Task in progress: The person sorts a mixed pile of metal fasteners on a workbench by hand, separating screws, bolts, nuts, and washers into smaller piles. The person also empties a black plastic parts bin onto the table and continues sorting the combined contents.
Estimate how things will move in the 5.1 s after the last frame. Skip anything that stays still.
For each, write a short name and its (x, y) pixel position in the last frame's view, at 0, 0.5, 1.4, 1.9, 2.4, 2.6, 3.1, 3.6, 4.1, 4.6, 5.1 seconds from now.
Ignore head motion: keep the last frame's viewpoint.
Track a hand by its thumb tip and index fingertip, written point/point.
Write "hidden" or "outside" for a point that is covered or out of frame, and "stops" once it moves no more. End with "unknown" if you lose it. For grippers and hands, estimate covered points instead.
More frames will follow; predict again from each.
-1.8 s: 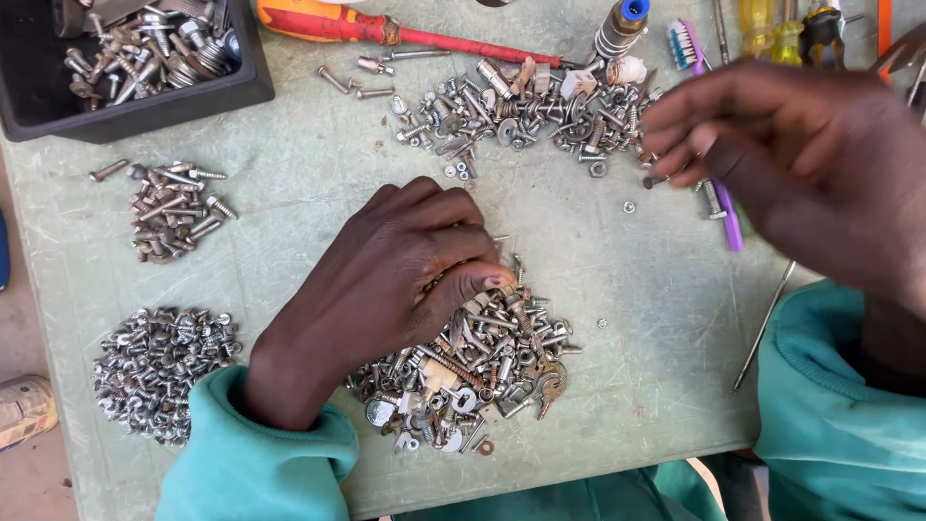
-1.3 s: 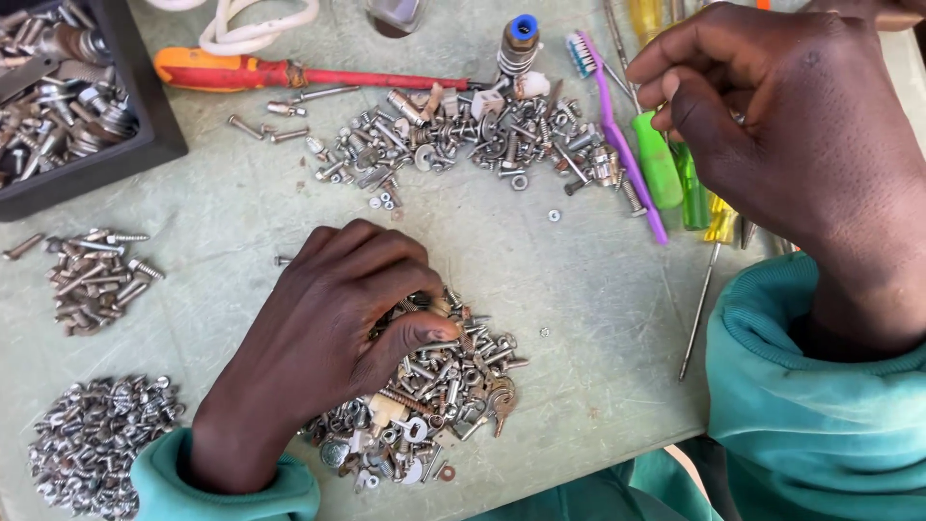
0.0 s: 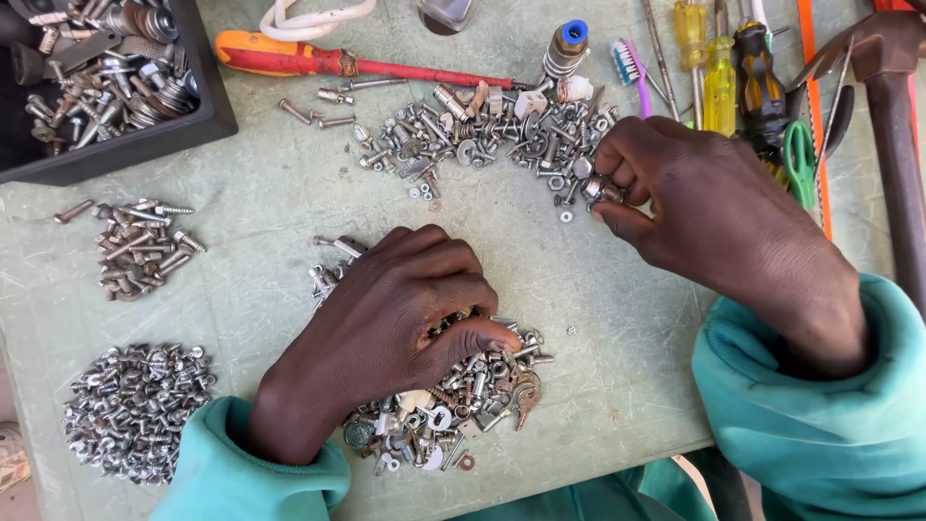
cylindrical metal fitting: (602, 190) (606, 154) (50, 29) (142, 18) stops
thick silver hex bolt: (582, 168) (582, 168) (582, 168) (582, 168) (582, 168) (583, 152) (536, 209) (554, 255) stops
long thin silver bolt: hidden hidden hidden hidden hidden hidden hidden (565, 177) (579, 209) (577, 235) (577, 235)
left hand: (520, 349)/(488, 330) (516, 337)/(494, 305) (112, 102)/outside (439, 226)/(447, 190) (438, 228)/(447, 205) (441, 228)/(451, 206) (475, 255)/(476, 206) (443, 235)/(443, 206) (446, 235)/(449, 210) stops
right hand: (610, 212)/(605, 176) (625, 147)/(590, 138) (639, 99)/(628, 78) (619, 136)/(569, 77) (606, 162)/(577, 136) (578, 169)/(569, 150) (531, 218)/(548, 206) (591, 206)/(584, 192) (598, 180)/(567, 185) (627, 165)/(575, 185) (586, 217)/(569, 205)

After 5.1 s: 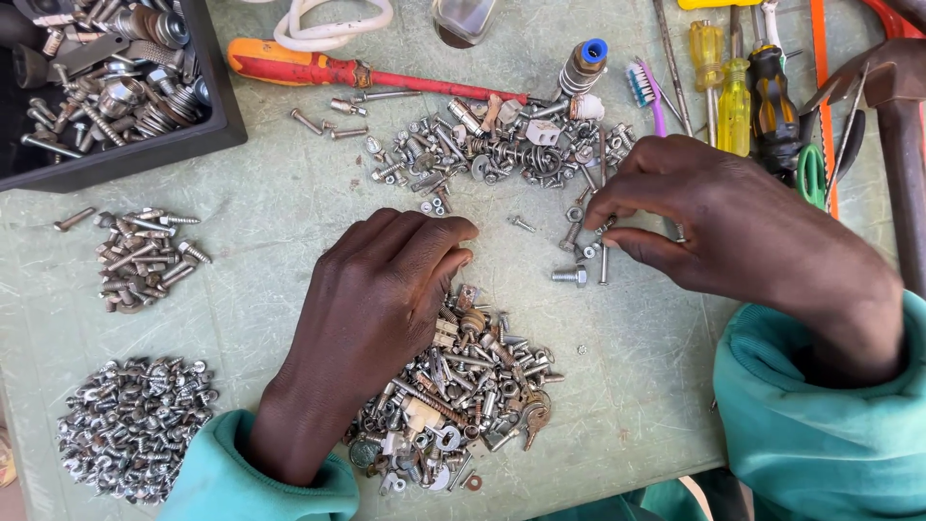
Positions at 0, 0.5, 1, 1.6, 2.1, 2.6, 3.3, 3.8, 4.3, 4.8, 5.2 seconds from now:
right hand: (604, 239)/(587, 226) (597, 249)/(592, 245) (654, 144)/(654, 139) (583, 154)/(587, 151) (591, 141)/(580, 143) (596, 155)/(584, 160) (604, 173)/(573, 174) (585, 192)/(567, 175) (584, 202)/(577, 189) (625, 150)/(602, 154) (551, 191)/(552, 182)

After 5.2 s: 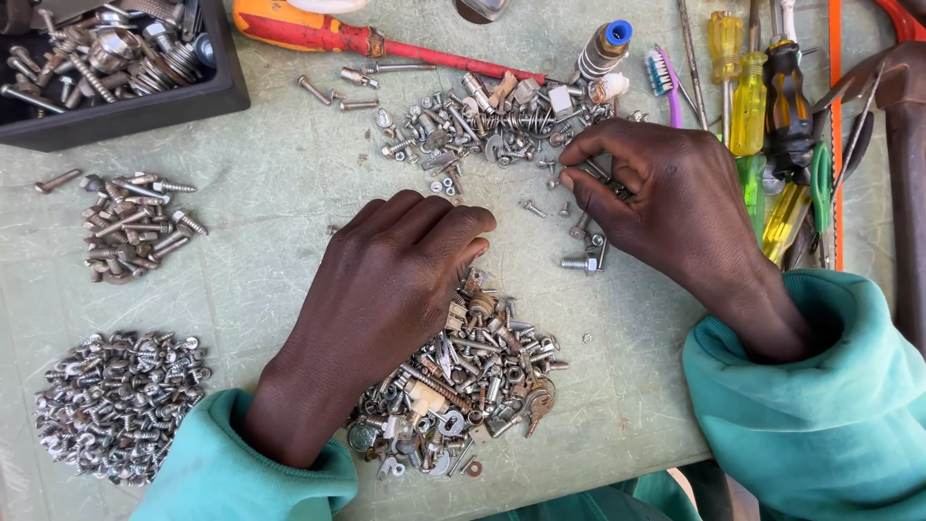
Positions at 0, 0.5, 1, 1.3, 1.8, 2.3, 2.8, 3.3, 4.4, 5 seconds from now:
handful of small screws: hidden (651, 157) hidden hidden hidden hidden hidden hidden hidden (634, 141)
left hand: (477, 250)/(486, 230) (476, 250)/(484, 232) (477, 247)/(485, 229) (474, 248)/(482, 230) (471, 251)/(483, 235) (471, 251)/(482, 237) (468, 250)/(483, 238) (469, 253)/(482, 238) (465, 255)/(477, 245) (449, 197)/(479, 161)
right hand: (569, 175)/(571, 165) (586, 171)/(588, 172) (573, 186)/(581, 180) (565, 203)/(576, 192) (639, 158)/(619, 164) (551, 195)/(545, 173) (615, 129)/(595, 147) (573, 153)/(574, 149) (589, 138)/(586, 152) (655, 136)/(616, 148)

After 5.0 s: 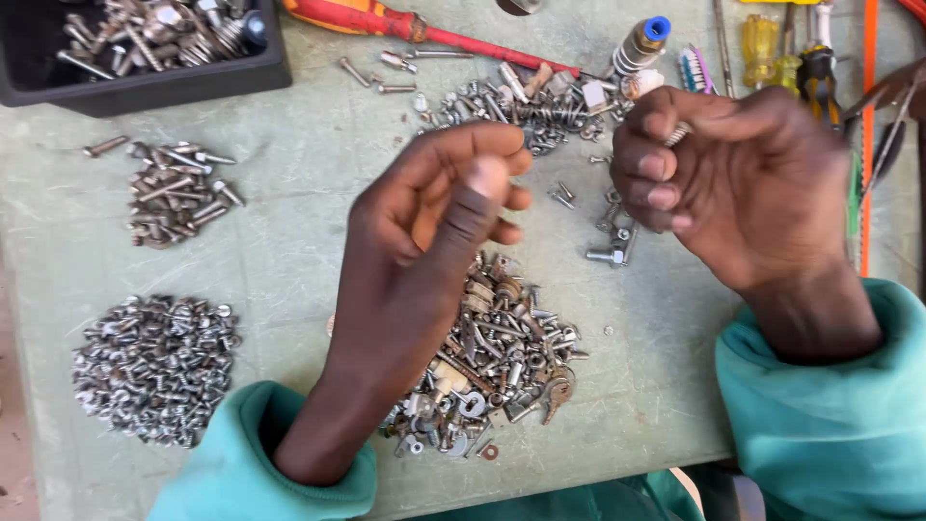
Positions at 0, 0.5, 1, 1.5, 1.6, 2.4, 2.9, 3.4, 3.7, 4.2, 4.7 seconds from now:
black plastic parts bin: (145, 35) (145, 35) (145, 35) (145, 35) (145, 35) (145, 35) outside (96, 1) (267, 71) (536, 123) (515, 110)
handful of small screws: (676, 135) (501, 242) (502, 242) hidden hidden hidden hidden hidden hidden hidden hidden
left hand: (497, 178)/(522, 147) (419, 167)/(522, 180) (422, 163)/(543, 174) outside outside outside outside outside/(0, 61) (90, 61)/(109, 129) (428, 156)/(390, 178) (399, 139)/(387, 187)
right hand: (698, 130)/(656, 142) (626, 194)/(544, 218) (740, 240)/(636, 179) (752, 99)/(684, 71) (722, 104)/(661, 84) (634, 131)/(598, 131) (366, 88)/(379, 94) (250, 40)/(294, 87) (425, 123)/(456, 173) (646, 195)/(680, 218) (464, 186)/(459, 168)

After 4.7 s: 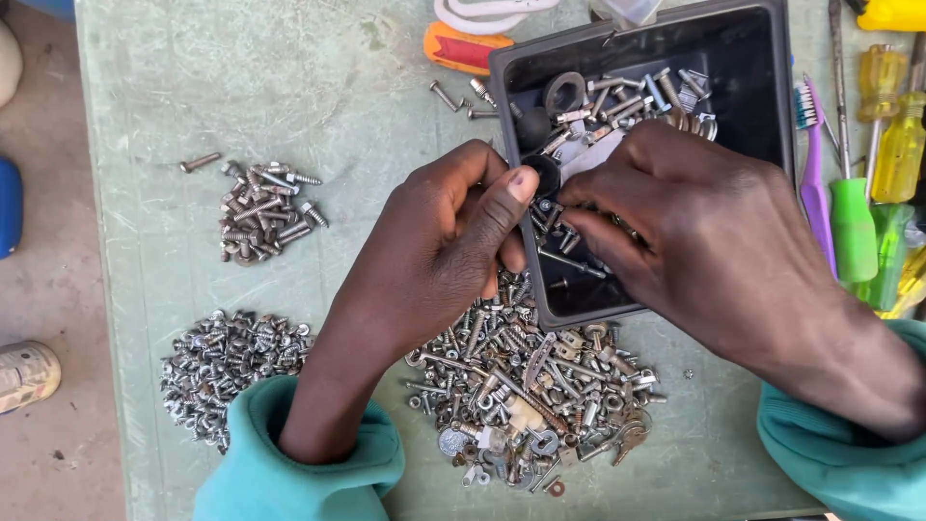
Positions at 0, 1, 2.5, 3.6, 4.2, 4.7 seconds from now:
black plastic parts bin: (648, 152) (648, 161) (661, 163) (647, 165) (643, 168) (640, 169)
right hand: (577, 224)/(571, 204) (618, 201)/(607, 196) (740, 81)/(712, 148) (646, 202)/(670, 220) (623, 197)/(594, 188) (701, 153)/(637, 161)

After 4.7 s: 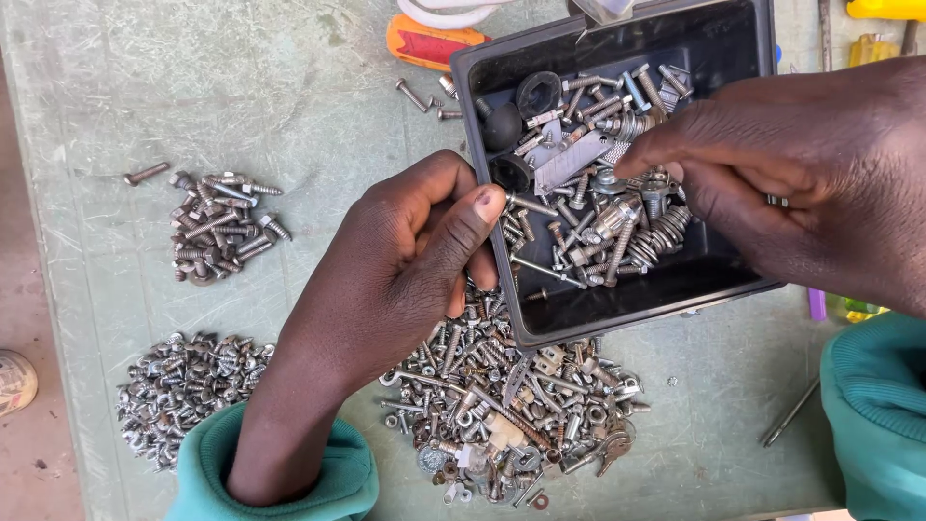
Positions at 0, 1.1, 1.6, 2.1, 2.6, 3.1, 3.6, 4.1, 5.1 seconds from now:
black plastic parts bin: (622, 166) (618, 169) (625, 168) (630, 169) (626, 174) (622, 179) (623, 181) (624, 180) (620, 189)
small silver screw: hidden hidden hidden hidden hidden hidden (537, 240) (726, 147) hidden
right hand: (686, 156)/(617, 165) (568, 271)/(572, 250) (571, 274)/(575, 259) (574, 267)/(580, 261) (598, 238)/(588, 226) (567, 264)/(587, 265) (568, 269)/(559, 255) (724, 192)/(687, 175) (565, 246)/(530, 220)

